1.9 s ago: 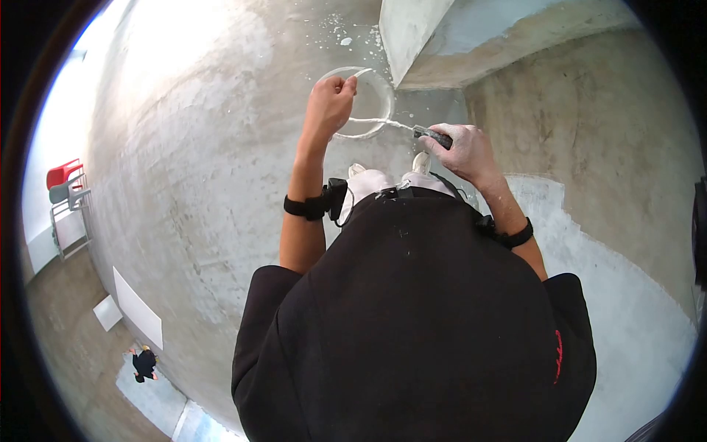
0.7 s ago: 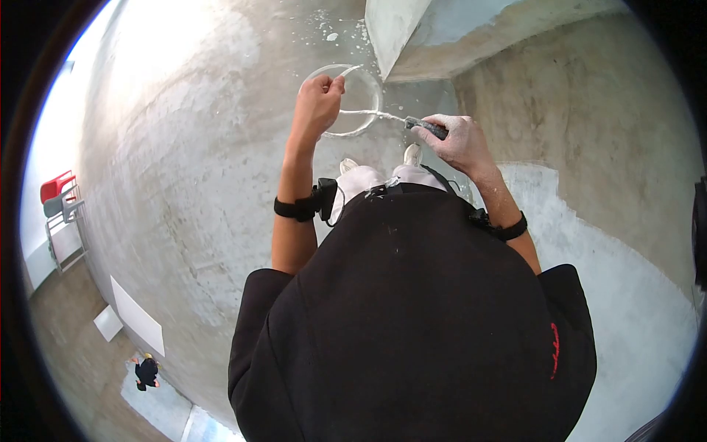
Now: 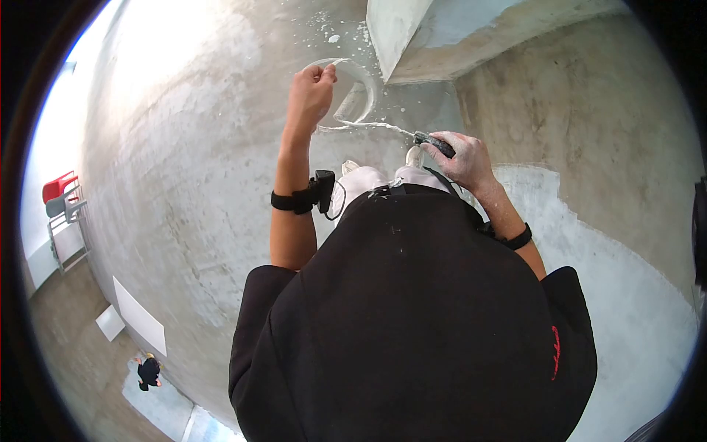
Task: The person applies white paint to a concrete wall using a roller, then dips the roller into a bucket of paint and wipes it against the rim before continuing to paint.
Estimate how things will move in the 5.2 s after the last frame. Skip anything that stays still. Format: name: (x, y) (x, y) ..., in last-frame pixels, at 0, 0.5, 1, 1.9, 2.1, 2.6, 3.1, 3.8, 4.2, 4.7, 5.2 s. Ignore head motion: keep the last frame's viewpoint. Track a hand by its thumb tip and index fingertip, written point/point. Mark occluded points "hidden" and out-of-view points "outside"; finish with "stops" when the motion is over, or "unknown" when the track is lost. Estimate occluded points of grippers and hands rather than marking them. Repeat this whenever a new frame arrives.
small white paint bucket: (346, 94) (350, 91) (350, 91) (343, 95) (345, 94) (355, 90) (338, 104) (325, 102) (327, 97) (328, 96) (334, 94)
paint roller with black handle: (392, 127) (392, 120) (397, 115) (515, 52) (558, 33) hidden hidden hidden hidden hidden hidden
left hand: (335, 66)/(334, 79) (339, 61)/(337, 75) (338, 62)/(337, 75) (332, 68)/(330, 87) (331, 68)/(328, 86) (335, 64)/(333, 82) (322, 70)/(322, 88) (308, 70)/(308, 89) (312, 65)/(312, 86) (314, 64)/(312, 81) (321, 62)/(318, 81)
right hand: (427, 147)/(434, 138) (428, 146)/(436, 132) (435, 140)/(438, 136) (525, 93)/(516, 95) (557, 79)/(555, 79) unknown

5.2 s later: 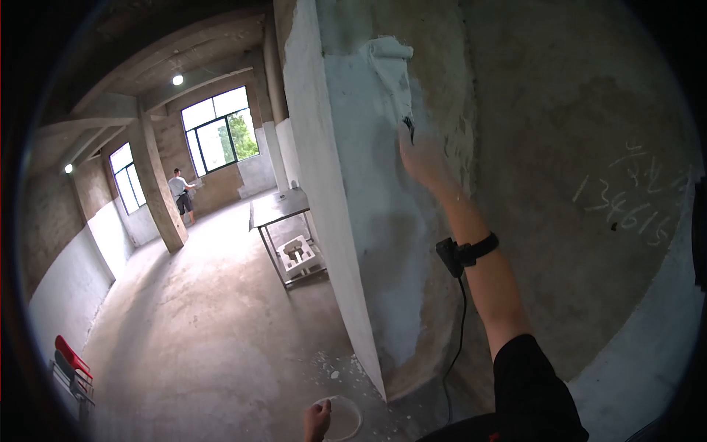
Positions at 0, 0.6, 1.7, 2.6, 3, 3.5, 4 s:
paint roller with black handle: (397, 102) (408, 227) (403, 136) (474, 275) (504, 272) (435, 197) (422, 65)
right hand: (401, 131)/(408, 149) (413, 255)/(416, 260) (412, 161)/(417, 176) (486, 306)/(487, 308) (514, 312)/(518, 308) (444, 227)/(446, 229) (430, 92)/(437, 115)

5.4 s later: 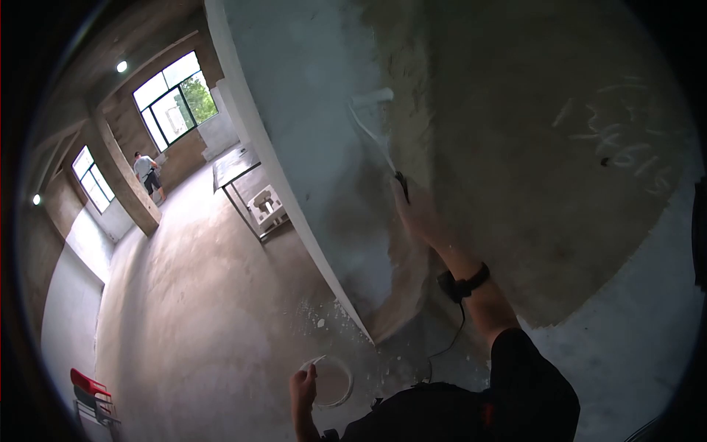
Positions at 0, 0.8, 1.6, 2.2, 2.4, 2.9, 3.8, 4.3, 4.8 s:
small white paint bucket: (328, 381) (323, 376) (327, 368) (329, 372) (328, 367) (335, 363) (314, 380) stops
paint roller with black handle: (382, 149) (372, 96) (388, 164) (354, 14) (368, 58) (389, 208) (291, 94) (228, 7) (285, 84)
left hand: (312, 365)/(316, 378) (306, 362)/(313, 371) (310, 356)/(317, 364) (314, 353)/(319, 361) (313, 351)/(317, 363) (320, 346)/(324, 358) (300, 365)/(306, 373) (292, 370)/(298, 375) (299, 369)/(303, 376)
right hand: (397, 187)/(399, 191) (383, 130)/(389, 132) (395, 206)/(400, 198) (366, 46)/(373, 59) (377, 89)/(382, 100) (397, 236)/(400, 242) (312, 133)/(325, 137) (241, 36)/(268, 46) (302, 115)/(319, 122)

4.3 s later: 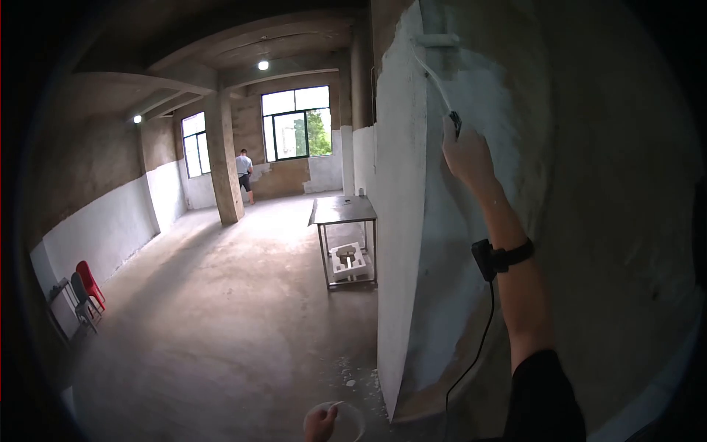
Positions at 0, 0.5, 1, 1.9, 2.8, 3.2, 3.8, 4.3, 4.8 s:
small white paint bucket: (340, 422) (343, 425) (345, 423) (339, 409) (335, 423) (342, 434) (352, 431) (374, 430) (401, 426)
paint roller with black handle: (441, 90) (461, 176) (444, 67) (446, 89) (453, 168) (445, 277) (419, 373) (469, 350) (471, 329)
left hand: (335, 407)/(333, 414) (340, 409)/(336, 417) (338, 408)/(334, 414) (331, 404)/(329, 413) (328, 407)/(326, 418) (337, 414)/(335, 426) (342, 416)/(338, 428) (363, 413)/(358, 424) (388, 413)/(384, 425)
right hand: (448, 123)/(457, 139) (468, 208)/(473, 217) (451, 102)/(462, 120) (450, 126)/(453, 152) (454, 197)/(457, 226) (444, 308)/(440, 322) (431, 393)/(430, 401) (467, 377)/(469, 374) (470, 358)/(471, 354)

